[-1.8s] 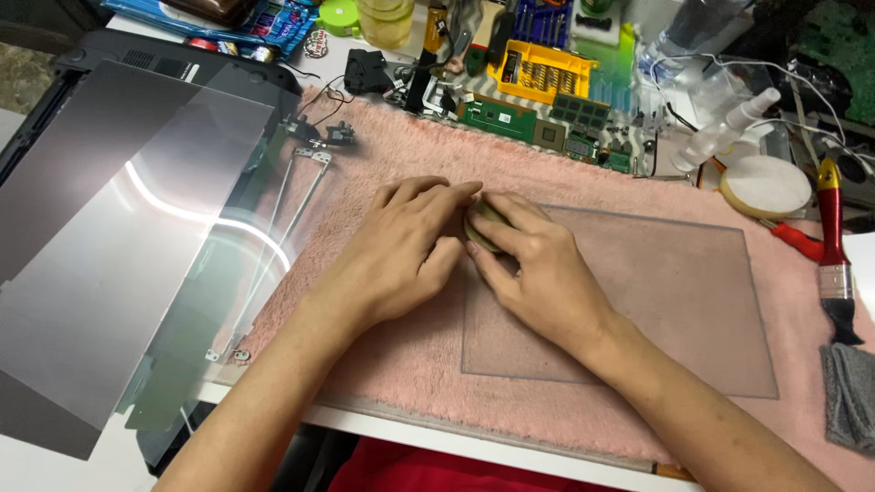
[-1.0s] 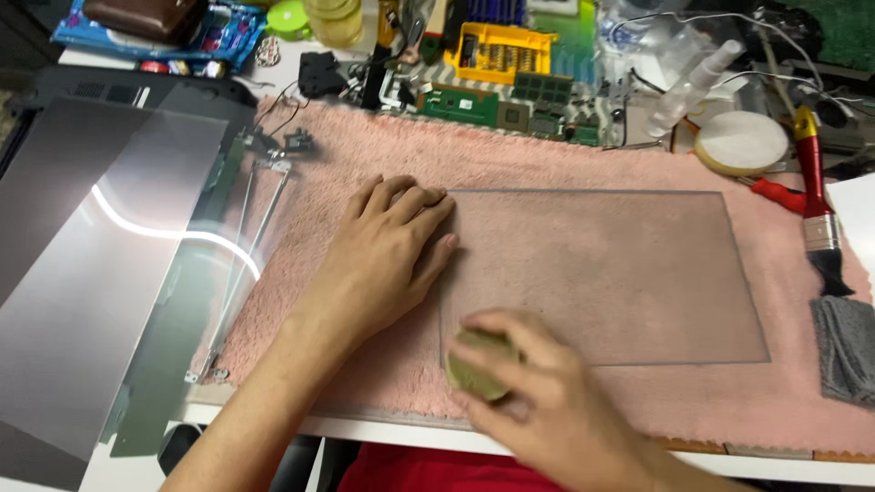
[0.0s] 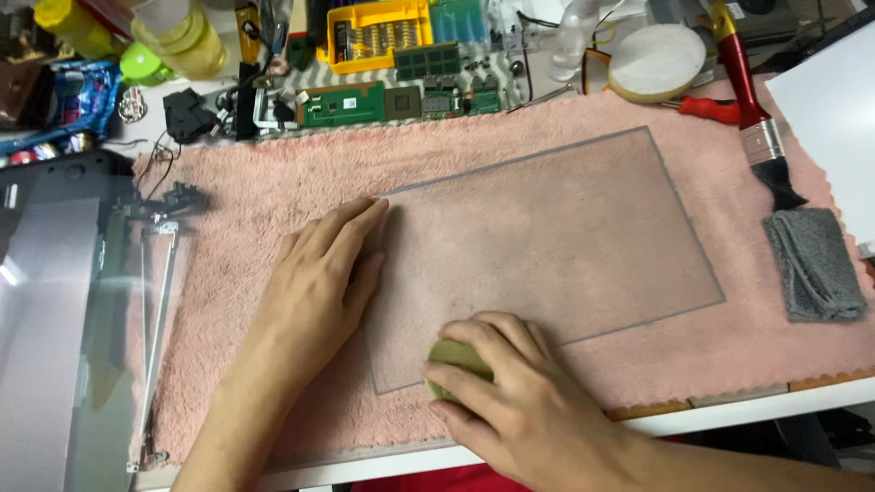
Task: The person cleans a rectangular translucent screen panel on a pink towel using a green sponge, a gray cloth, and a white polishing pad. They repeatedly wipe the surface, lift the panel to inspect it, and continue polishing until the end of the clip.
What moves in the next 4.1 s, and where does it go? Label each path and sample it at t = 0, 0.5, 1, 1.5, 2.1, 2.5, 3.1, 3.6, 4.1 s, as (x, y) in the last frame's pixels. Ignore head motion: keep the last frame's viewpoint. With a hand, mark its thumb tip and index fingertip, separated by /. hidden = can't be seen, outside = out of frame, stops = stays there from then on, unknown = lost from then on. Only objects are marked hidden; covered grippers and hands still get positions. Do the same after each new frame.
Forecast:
round green sponge: (458, 369) (456, 203) (497, 372) (464, 285) (487, 191) (530, 339) (546, 187) (610, 280) (635, 244)
left hand: (380, 258)/(384, 206) (421, 238)/(426, 201) (415, 241)/(420, 202) (433, 210)/(448, 185) (448, 215)/(459, 197) (455, 207)/(456, 195) (502, 208)/(503, 190) (499, 213)/(506, 189) (561, 216)/(560, 183)
right hand: (434, 406)/(430, 379) (434, 224)/(423, 192) (469, 403)/(463, 376) (445, 312)/(445, 280) (473, 207)/(467, 176) (504, 364)/(498, 338) (522, 202)/(510, 168) (580, 290)/(577, 251) (604, 257)/(596, 228)

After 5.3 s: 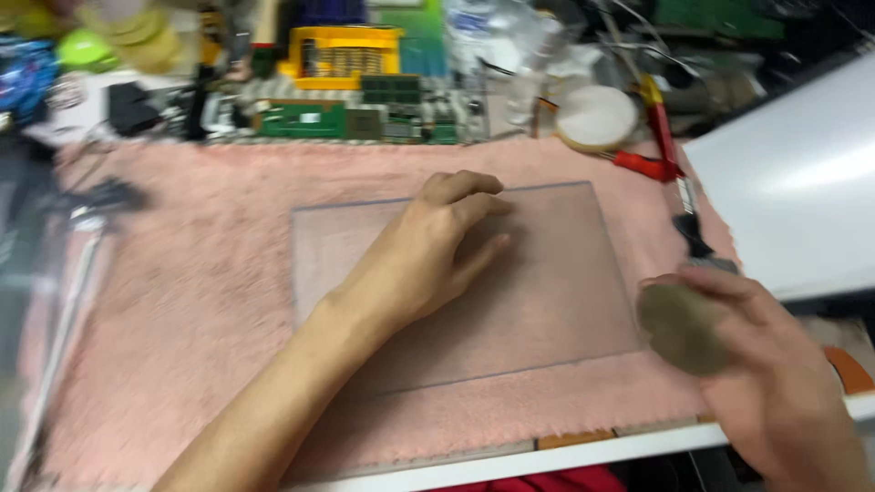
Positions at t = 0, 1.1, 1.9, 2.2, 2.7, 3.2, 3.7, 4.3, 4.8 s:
round green sponge: (681, 327) (301, 258) (317, 231) (325, 230) (463, 227) (617, 221) (316, 280) (571, 260) (474, 291)
left hand: (506, 240)/(506, 209) (318, 300)/(269, 298) (320, 304)/(289, 261) (320, 303)/(325, 285) (325, 304)/(328, 295) (330, 309)/(327, 291) (347, 340)/(297, 217) (349, 351)/(310, 225) (307, 285)/(314, 237)
right hand: (713, 321)/(682, 277) (303, 291)/(276, 260) (308, 272)/(289, 241) (313, 262)/(298, 244) (450, 253)/(434, 239) (600, 237)/(588, 205) (303, 317)/(285, 286) (552, 285)/(534, 257) (455, 319)/(440, 287)

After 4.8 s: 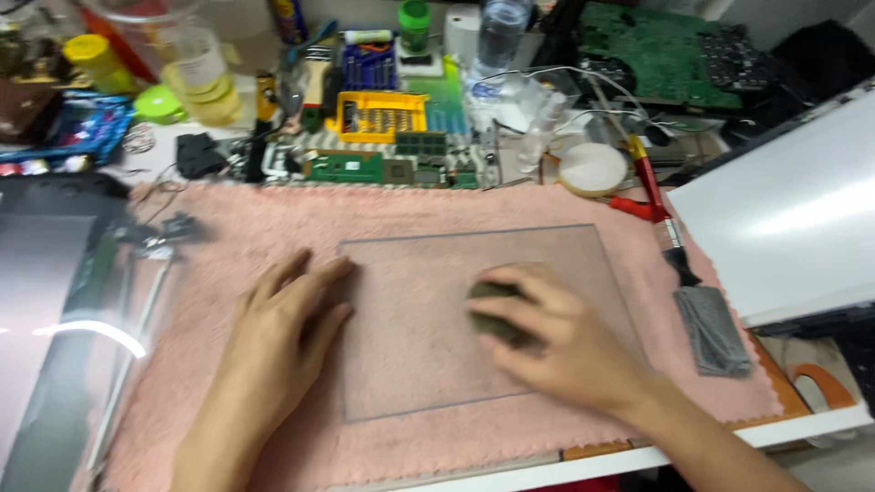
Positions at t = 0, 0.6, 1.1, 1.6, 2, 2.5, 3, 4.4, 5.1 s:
translucent rectangular screen panel: (484, 312) (484, 312) (484, 312) (484, 312) (484, 312) (484, 312) (464, 309) (504, 311) (463, 309)
round green sponge: (500, 312) (500, 334) (571, 323) (419, 384) (657, 360) (619, 241) (557, 200) stops
left hand: (344, 311)/(351, 267) (341, 312)/(352, 268) (365, 326)/(369, 289) (367, 335)/(367, 283) (355, 340)/(358, 287) (317, 301)/(313, 272) (322, 294)/(306, 254) (321, 320)/(316, 289) (324, 332)/(320, 300)
right hand: (483, 338)/(471, 309) (487, 365)/(469, 337) (559, 348)/(545, 321) (417, 424)/(402, 399) (652, 386)/(630, 366) (606, 247)/(599, 225) (598, 217)/(589, 201) (692, 304)/(670, 268) (683, 357)/(716, 280)

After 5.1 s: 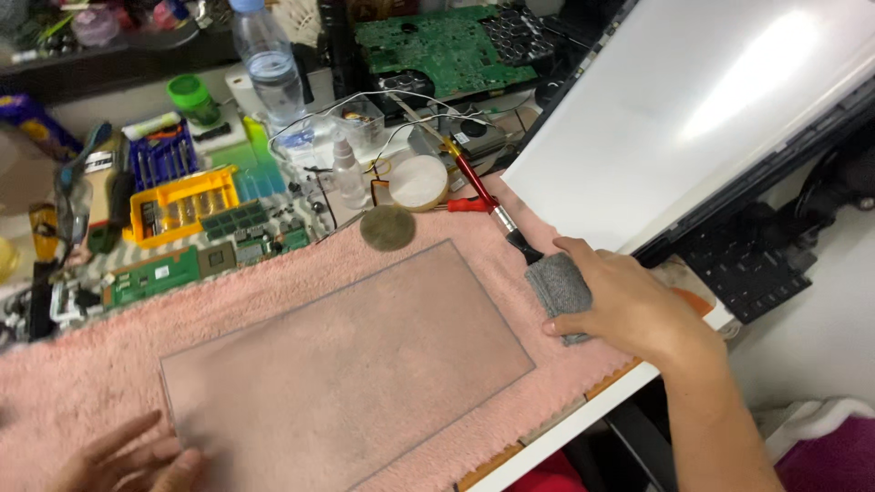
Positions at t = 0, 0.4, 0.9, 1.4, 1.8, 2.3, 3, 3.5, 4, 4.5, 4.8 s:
translucent rectangular screen panel: (342, 369) (349, 381) (366, 371) stops
folded gray cloth: (562, 295) (556, 296) (163, 449) (231, 382) (443, 276) (333, 343) (313, 386) (502, 285) (239, 480) (319, 442) (510, 320)
left hand: (195, 462)/(179, 429) (204, 466)/(165, 420) (216, 457)/(183, 419) (216, 458)/(147, 411) (217, 450)/(155, 409) outside/(175, 373) outside/(153, 371) outside/(176, 373) (209, 431)/(204, 378) (233, 437)/(158, 370) (229, 444)/(156, 374)
right hand: (550, 332)/(557, 247) (554, 302)/(567, 294) (216, 369)/(239, 344) (286, 324)/(293, 313) (460, 240)/(475, 238) (352, 288)/(360, 266) (328, 350)/(328, 337) (527, 247)/(499, 238) (253, 409)/(273, 383) (334, 403)/(335, 404) (512, 297)/(520, 290)

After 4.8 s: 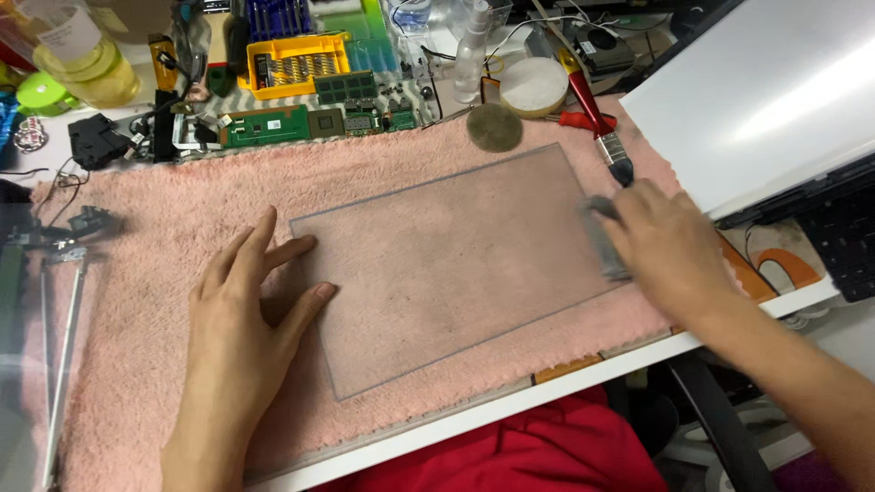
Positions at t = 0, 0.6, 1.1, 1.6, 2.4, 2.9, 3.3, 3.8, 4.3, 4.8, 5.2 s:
translucent rectangular screen panel: (457, 257) (457, 257) (457, 257) (411, 263) (433, 257) (480, 246) (435, 266) (429, 271) (441, 263) stops
folded gray cloth: (608, 239) (351, 399) (627, 289) (658, 225) (669, 233) (675, 238) stops
round white polishing pad: (533, 86) (533, 86) (533, 86) (533, 86) (533, 86) (533, 86) (533, 86) (525, 81) (445, 154) (312, 246) (311, 226)
left hand: (327, 290)/(274, 210) (330, 283)/(289, 212) (326, 286)/(285, 209) (266, 282)/(227, 228) (254, 286)/(264, 254) (279, 294)/(282, 248) (289, 294)/(281, 258) (277, 278)/(264, 250) (289, 282)/(272, 256) (302, 299)/(239, 221) (303, 301)/(230, 214)
right hand: (603, 225)/(613, 219) (326, 367)/(340, 355) (614, 267)/(633, 266) (635, 210)/(632, 184) (600, 199)/(589, 157) (652, 181)/(629, 154) (625, 161)/(629, 135) (524, 118)/(519, 79) (457, 196)/(427, 141) (315, 290)/(295, 241) (311, 261)/(283, 225)

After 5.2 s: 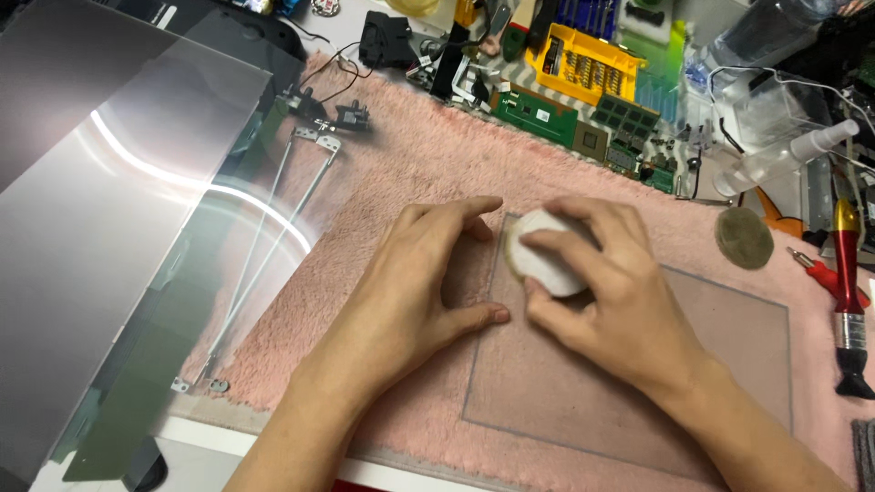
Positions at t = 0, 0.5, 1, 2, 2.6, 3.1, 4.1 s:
round white polishing pad: (548, 251) (533, 243) (544, 254) (501, 371) (531, 365) (550, 406) (556, 304)
left hand: (505, 322)/(499, 204) (509, 323)/(501, 204) (500, 323)/(509, 195) (511, 295)/(506, 264) (511, 314)/(507, 282) (513, 313)/(511, 280) (498, 302)/(510, 260)
right hand: (523, 282)/(527, 236) (521, 286)/(516, 254) (526, 301)/(521, 279) (500, 438)/(482, 403) (514, 425)/(504, 398) (549, 447)/(530, 422) (566, 337)/(547, 324)

